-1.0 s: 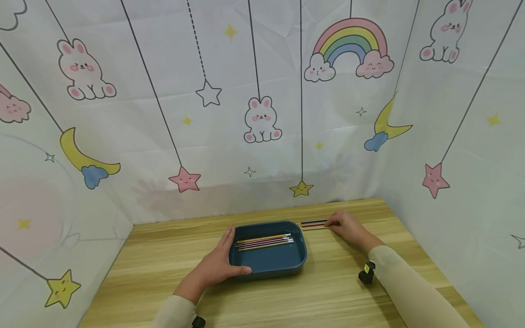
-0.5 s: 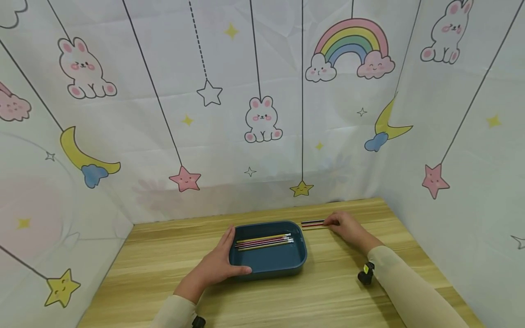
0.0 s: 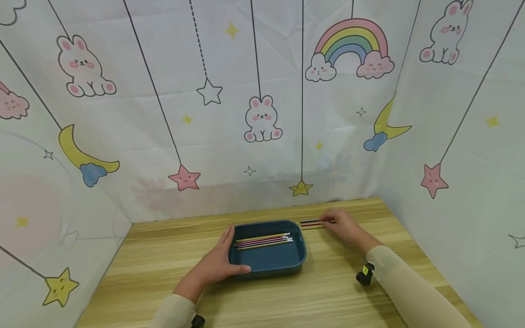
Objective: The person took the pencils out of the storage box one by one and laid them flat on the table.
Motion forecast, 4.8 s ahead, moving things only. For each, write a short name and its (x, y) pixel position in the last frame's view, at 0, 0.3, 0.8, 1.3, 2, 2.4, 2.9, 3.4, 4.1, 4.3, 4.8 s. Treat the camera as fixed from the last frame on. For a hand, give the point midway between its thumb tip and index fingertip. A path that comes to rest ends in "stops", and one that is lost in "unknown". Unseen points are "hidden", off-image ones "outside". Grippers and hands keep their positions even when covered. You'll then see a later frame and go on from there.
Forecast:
right hand: (314, 222) (303, 221) (282, 229) (269, 241) (261, 244) (260, 245) (260, 246) stops

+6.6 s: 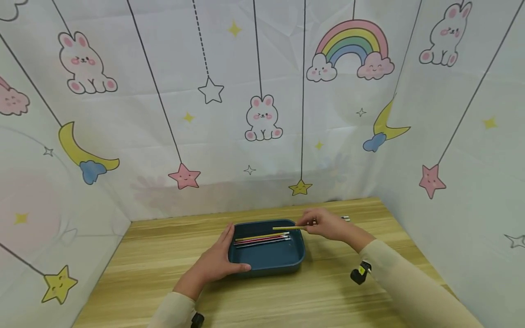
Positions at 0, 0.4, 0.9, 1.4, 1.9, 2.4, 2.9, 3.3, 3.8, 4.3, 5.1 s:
yellow pencil: (299, 228) (313, 227) (321, 224) (327, 225) (328, 228) stops
right hand: (294, 226) (307, 225) (317, 223) (322, 224) (322, 226) (319, 227) (318, 226) (319, 227) (319, 228) (318, 227) (295, 221)

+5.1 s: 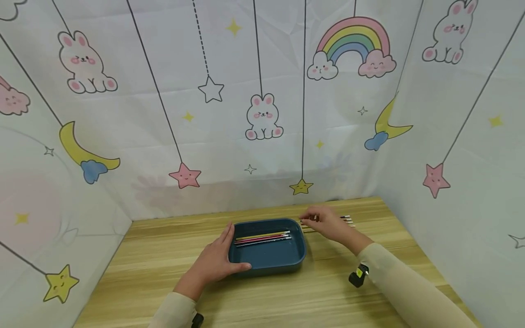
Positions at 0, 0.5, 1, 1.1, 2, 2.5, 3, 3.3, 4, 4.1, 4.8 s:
right hand: (295, 220) (269, 235) (258, 243) (256, 243) (255, 245) (254, 247) (255, 247) (254, 247) (254, 245) (255, 244) (265, 235)

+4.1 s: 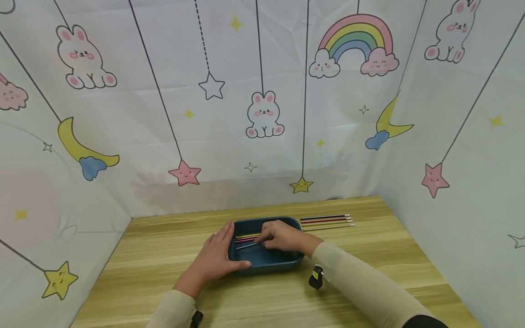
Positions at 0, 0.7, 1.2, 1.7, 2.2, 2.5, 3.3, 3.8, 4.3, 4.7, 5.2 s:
dark blue pencil: (261, 243) (271, 235) (283, 233) (294, 229) (305, 225) (314, 223) (327, 224) (331, 227) (330, 229) stops
right hand: (255, 242) (265, 233) (276, 232) (288, 228) (298, 225) (307, 223) (321, 221) (324, 224) (322, 227) stops

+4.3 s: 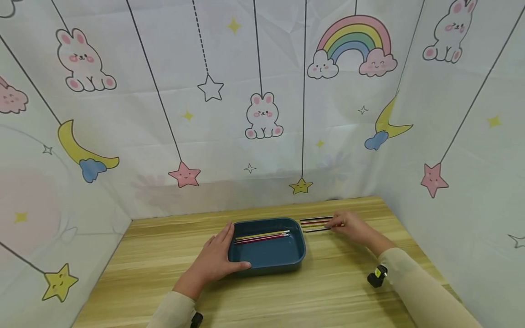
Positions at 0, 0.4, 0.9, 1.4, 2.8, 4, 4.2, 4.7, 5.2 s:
right hand: (322, 227) (320, 229) (320, 229) (320, 229) (320, 228) (291, 225) (282, 226) (264, 233) (257, 236)

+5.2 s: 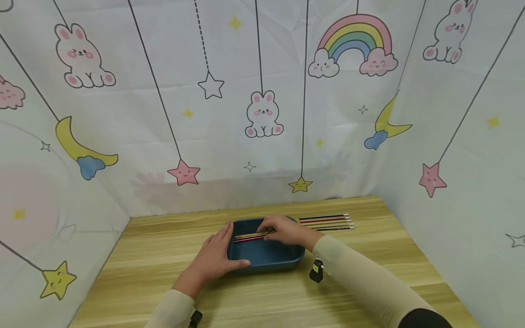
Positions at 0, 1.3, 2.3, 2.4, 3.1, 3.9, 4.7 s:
red pencil: (262, 238) (260, 238) (261, 244) (261, 244) (261, 245) (261, 239) (278, 230)
right hand: (256, 235) (254, 238) (253, 244) (253, 244) (253, 245) (254, 238) (271, 229)

